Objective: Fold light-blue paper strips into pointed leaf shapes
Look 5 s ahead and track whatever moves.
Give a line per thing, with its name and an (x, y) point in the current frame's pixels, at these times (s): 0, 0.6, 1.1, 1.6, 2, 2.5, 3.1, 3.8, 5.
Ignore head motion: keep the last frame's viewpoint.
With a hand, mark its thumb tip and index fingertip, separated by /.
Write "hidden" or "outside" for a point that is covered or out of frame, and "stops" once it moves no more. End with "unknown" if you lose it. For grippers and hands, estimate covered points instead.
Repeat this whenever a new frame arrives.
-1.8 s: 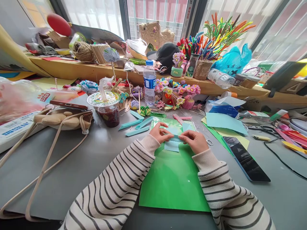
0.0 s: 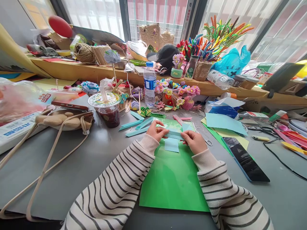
light-blue paper strip: (175, 135) (174, 134) (175, 136) (176, 135) (175, 132) (174, 133) (174, 147) (178, 136) (175, 135)
left hand: (171, 130)/(163, 126) (174, 135)/(166, 127) (173, 135)/(168, 130) (174, 134)/(170, 131) (167, 126)/(161, 124) (174, 130)/(172, 135) (179, 142)/(168, 146) (177, 135)/(174, 141) (174, 134)/(171, 134)

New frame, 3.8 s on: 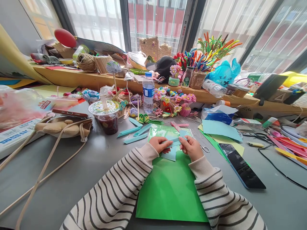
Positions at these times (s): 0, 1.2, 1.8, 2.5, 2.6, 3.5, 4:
left hand: (175, 142)/(171, 148) (171, 141)/(169, 141) (170, 136)/(164, 140) (173, 138)/(171, 140) (172, 137)/(170, 141) (173, 140)/(169, 140) (174, 141)/(171, 140)
right hand: (179, 138)/(181, 143) (177, 142)/(179, 145) (182, 137)/(186, 144) (178, 143)/(175, 140) (177, 144)/(174, 141) (177, 142)/(177, 144) (176, 144)/(176, 145)

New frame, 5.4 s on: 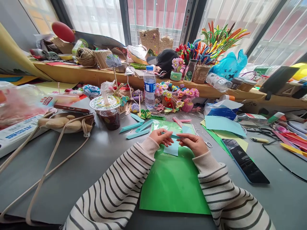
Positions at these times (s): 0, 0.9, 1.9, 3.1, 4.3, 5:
light-blue paper strip: (175, 136) (174, 135) (169, 134) (174, 138) stops
right hand: (182, 138)/(178, 135) (179, 139)/(180, 138) (174, 143)/(172, 142) (179, 139)/(179, 142) stops

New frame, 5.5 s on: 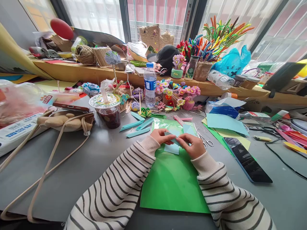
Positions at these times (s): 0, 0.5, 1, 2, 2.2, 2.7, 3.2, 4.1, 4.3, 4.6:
light-blue paper strip: (175, 139) (174, 136) (174, 135) (172, 132) (171, 132) (170, 131) (139, 123) (140, 127) stops
light-blue paper strip: (172, 148) (172, 148) (172, 148) (172, 148) (172, 148) (172, 148) (172, 148) (172, 148) (172, 141) (173, 139)
left hand: (177, 137)/(173, 138) (176, 133)/(170, 136) (175, 132)/(172, 134) (174, 132)/(172, 130) (177, 136)/(176, 133) (177, 135)/(176, 132) (140, 113)/(141, 118) (135, 114)/(133, 113) (138, 114)/(137, 113) (161, 123)/(161, 123)
right hand: (178, 139)/(177, 141) (178, 138)/(178, 139) (178, 138)/(177, 135) (180, 136)/(179, 140) (179, 138)/(178, 142) (179, 137)/(178, 141) (180, 135)/(180, 140) (174, 145)/(177, 131) (171, 152)/(171, 136) (173, 153)/(169, 140)

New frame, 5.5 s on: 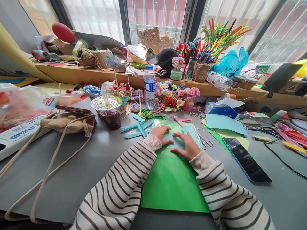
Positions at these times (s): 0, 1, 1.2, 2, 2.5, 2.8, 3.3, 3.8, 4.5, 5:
light-blue paper strip: (175, 141) (173, 140) (173, 140) (171, 138) (176, 139) (176, 145) (177, 149) (180, 151) (178, 147) (178, 146)
left hand: (174, 143)/(171, 131) (168, 137)/(167, 135) (170, 135)/(168, 133) (172, 134)/(170, 133) (174, 133)/(171, 135) (175, 138)/(172, 142) (178, 143)/(173, 147) (178, 143)/(174, 147) (178, 140)/(174, 144) (177, 140)/(173, 143)
right hand: (171, 149)/(172, 135) (177, 143)/(178, 141) (179, 142)/(178, 140) (179, 139)/(174, 135) (174, 141)/(171, 143) (178, 136)/(175, 140) (176, 137)/(176, 139) (176, 138)/(176, 140) (175, 139)/(176, 140) (175, 140)/(177, 142)

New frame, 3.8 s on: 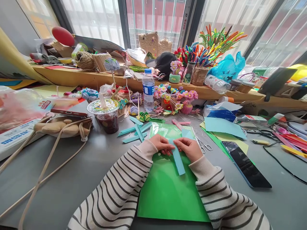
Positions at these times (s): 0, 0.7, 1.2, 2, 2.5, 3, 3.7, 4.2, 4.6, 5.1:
light-blue paper strip: (177, 157) (177, 152) (176, 150) (174, 143) (171, 139) (171, 136) (172, 134) (174, 146) (174, 146) (172, 137)
left hand: (177, 147)/(172, 151) (176, 144)/(172, 148) (175, 143)/(171, 147) (173, 137)/(170, 141) (170, 133)/(167, 138) (172, 136)/(168, 138) (171, 137)/(172, 133) (175, 139)/(175, 139) (177, 149)/(173, 148) (174, 139)/(171, 140)
right hand: (174, 141)/(174, 144) (174, 143)/(174, 143) (174, 143)/(176, 146) (174, 143)/(177, 147) (175, 144)/(176, 144) (176, 141)/(178, 144) (181, 135)/(180, 146) (177, 140)/(178, 142) (178, 139)/(179, 141) (174, 142)/(174, 143)

